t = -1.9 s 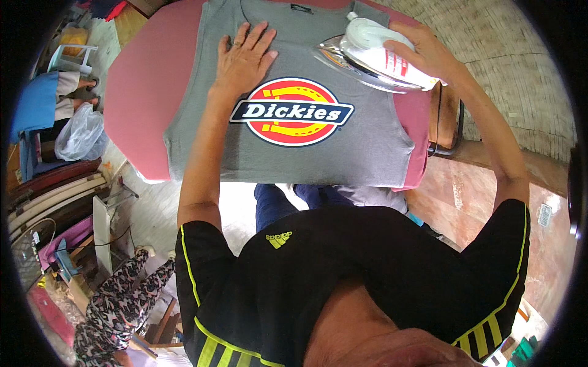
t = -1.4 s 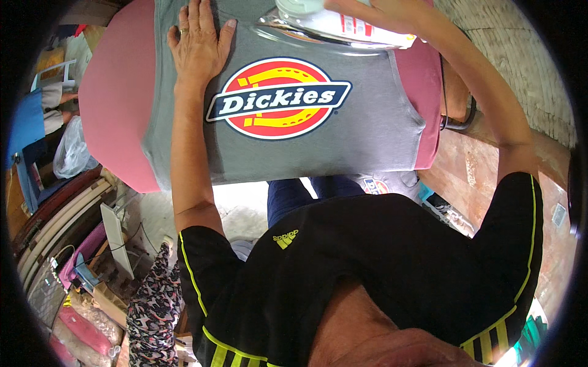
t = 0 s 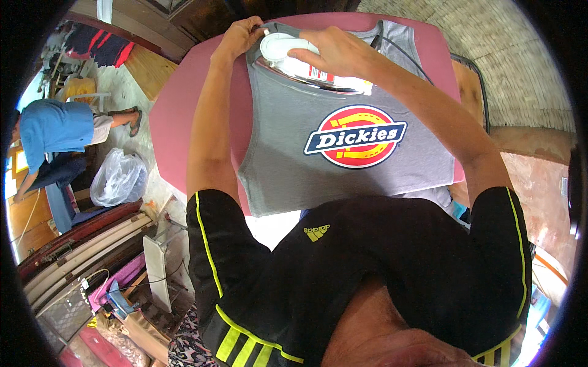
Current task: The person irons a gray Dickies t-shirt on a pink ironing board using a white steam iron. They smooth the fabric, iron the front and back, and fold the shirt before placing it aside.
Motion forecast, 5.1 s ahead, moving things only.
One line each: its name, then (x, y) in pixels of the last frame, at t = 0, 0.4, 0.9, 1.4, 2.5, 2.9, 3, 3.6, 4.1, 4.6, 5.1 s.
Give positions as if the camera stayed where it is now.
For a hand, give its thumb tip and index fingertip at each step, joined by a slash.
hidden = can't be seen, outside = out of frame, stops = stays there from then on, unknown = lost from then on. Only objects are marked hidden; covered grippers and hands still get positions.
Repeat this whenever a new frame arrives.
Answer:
white steam iron: (311, 66) (305, 53) (295, 56) (292, 52) (330, 43) (418, 47) (408, 48) (377, 55) (396, 58) (418, 84) (419, 75)
left hand: (267, 30)/(265, 26) (250, 37)/(246, 36) (250, 37)/(244, 38) (247, 37)/(243, 37) (247, 35)/(245, 34) (284, 41)/(268, 30) (304, 50)/(282, 32) (301, 53)/(283, 31) (305, 52)/(290, 33) (344, 76)/(341, 72) (344, 84)/(358, 75)
right hand: (292, 54)/(304, 44) (278, 19)/(295, 21) (270, 16)/(280, 29) (263, 14)/(273, 27) (311, 6)/(321, 19) (414, 23)/(415, 27) (408, 31)/(406, 31) (376, 40)/(380, 38) (394, 43)/(392, 32) (422, 76)/(421, 67) (424, 60)/(423, 48)

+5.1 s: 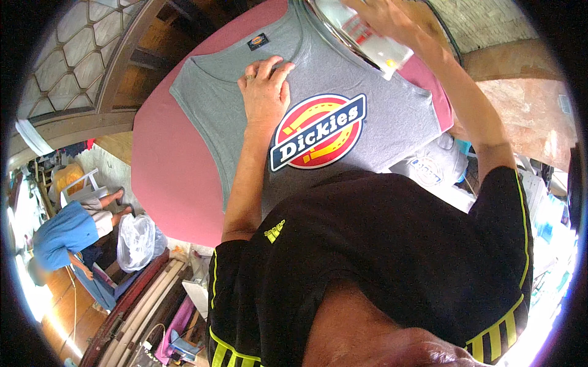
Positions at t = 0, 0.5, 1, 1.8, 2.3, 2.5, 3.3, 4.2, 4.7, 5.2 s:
white steam iron: (360, 32) (343, 20) (350, 22) (365, 49) (388, 57) (354, 41) (299, 60) (256, 54) (218, 77) (196, 95)
left hand: (286, 81)/(294, 66) (282, 80)/(290, 66) (285, 80)/(293, 66) (278, 74)/(288, 63) (274, 73)/(268, 58) (259, 85)/(228, 83) (224, 103)/(211, 86) (186, 77)/(186, 61) (210, 158)/(198, 152) (224, 195)/(202, 196)
right hand: (359, 14)/(352, 2) outside outside (341, 27)/(338, 14) (383, 38)/(381, 40) (339, 26)/(337, 23) (292, 55)/(287, 45) (227, 36)/(237, 40) (178, 52)/(188, 54) (162, 120)/(170, 114)

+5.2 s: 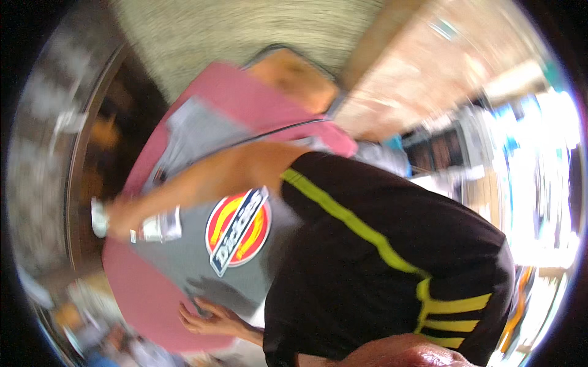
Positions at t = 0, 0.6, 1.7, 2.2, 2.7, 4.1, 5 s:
white steam iron: (142, 223) (287, 130) (363, 129) (379, 133) (365, 127) (213, 225) (188, 286)
left hand: (194, 299)/(178, 305) (245, 187)/(238, 179) (267, 159)/(261, 152) (269, 160)/(262, 152) (275, 159)/(271, 149) (145, 205)/(134, 188) (133, 196)/(127, 190)
right hand: (124, 251)/(129, 244) (268, 111)/(268, 109) (367, 117)/(355, 109) (385, 124)/(371, 116) (384, 127)/(373, 120) (213, 213)/(211, 209) (183, 284)/(187, 272)

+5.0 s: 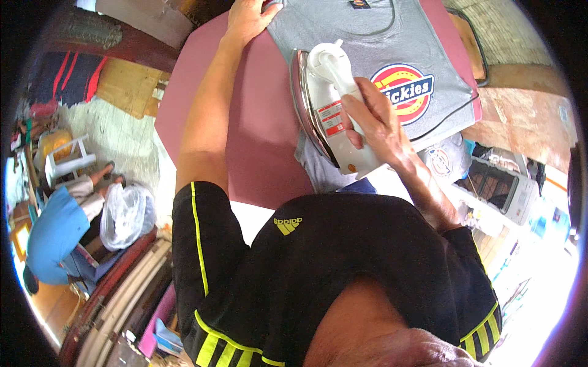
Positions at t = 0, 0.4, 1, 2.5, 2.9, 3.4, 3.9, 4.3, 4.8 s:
white steam iron: (333, 108) (304, 47) (304, 43) (295, 47) (298, 49) (329, 140) (349, 181) (355, 194) (357, 181)
left hand: (277, 6)/outside outside (261, 3)/(260, 6) (270, 2)/(263, 4) (243, 12)/(242, 10) (293, 147)/(284, 150) (282, 142)/(276, 142) (283, 137)/(278, 137) (284, 143)/(277, 141)
right hand: (344, 98)/(338, 95) (310, 30)/(307, 13) (304, 22)/(308, 22) (299, 19)/(301, 26) (288, 1)/(293, 12) (328, 126)/(321, 118) (354, 190)/(345, 176) (365, 206)/(351, 188) (365, 193)/(359, 174)

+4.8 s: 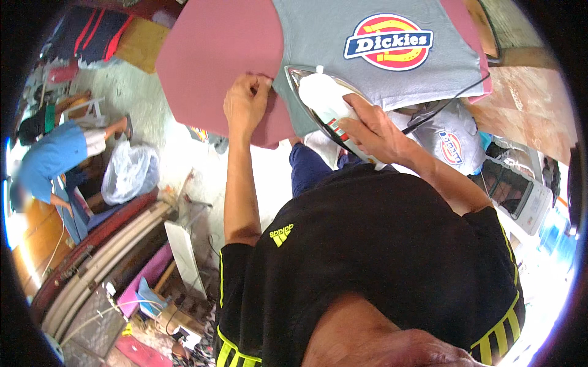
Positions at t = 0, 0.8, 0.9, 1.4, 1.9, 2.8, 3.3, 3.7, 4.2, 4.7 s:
white steam iron: (335, 112) (410, 5) (431, 1) outside outside outside outside (432, 6) (481, 24) (472, 19)
left hand: (268, 81)/(263, 82) (288, 7)/(286, 0) outside outside outside outside outside outside (371, 31)/(341, 12) (282, 109)/(257, 105)
right hand: (342, 123)/(340, 109) outside outside outside outside outside outside outside (488, 3)/(486, 9) (485, 5)/(482, 6)

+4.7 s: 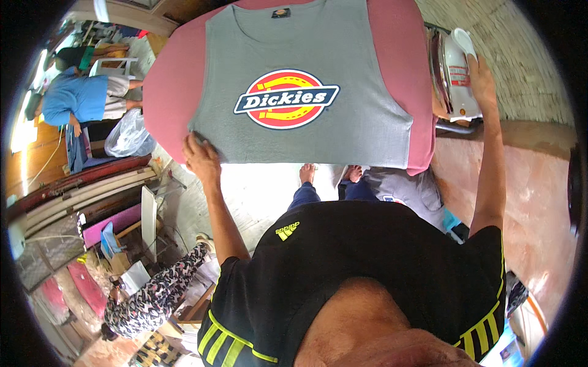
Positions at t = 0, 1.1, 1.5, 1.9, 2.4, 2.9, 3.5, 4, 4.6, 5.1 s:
white steam iron: (457, 75) (454, 88) (452, 93) stops
gray Dickies sleeveless shirt: (286, 99) (309, 207) (365, 282) (419, 245) (397, 206) (398, 198) (398, 198) (398, 198) (398, 198) hidden
gray Dickies shirt: hidden hidden hidden hidden hidden hidden (194, 128) (203, 116) (172, 130) (138, 167)
left hand: (206, 140)/(191, 133) (162, 170)/(165, 162) (280, 190)/(294, 179) (413, 153)/(418, 149) (349, 160)/(356, 161) (331, 170)/(337, 164) (249, 164)/(249, 162) (215, 136)/(215, 137) (156, 135)/(155, 133) (104, 175)/(96, 166)
right hand: (471, 55)/(472, 57) (433, 256)/(437, 254) (406, 321)/(418, 316) (449, 301)/(453, 297) (394, 255)/(395, 254) (377, 251)/(382, 249) (344, 181)/(340, 179) (297, 96)/(294, 90) (298, 100)/(296, 93) (191, 128)/(177, 106)

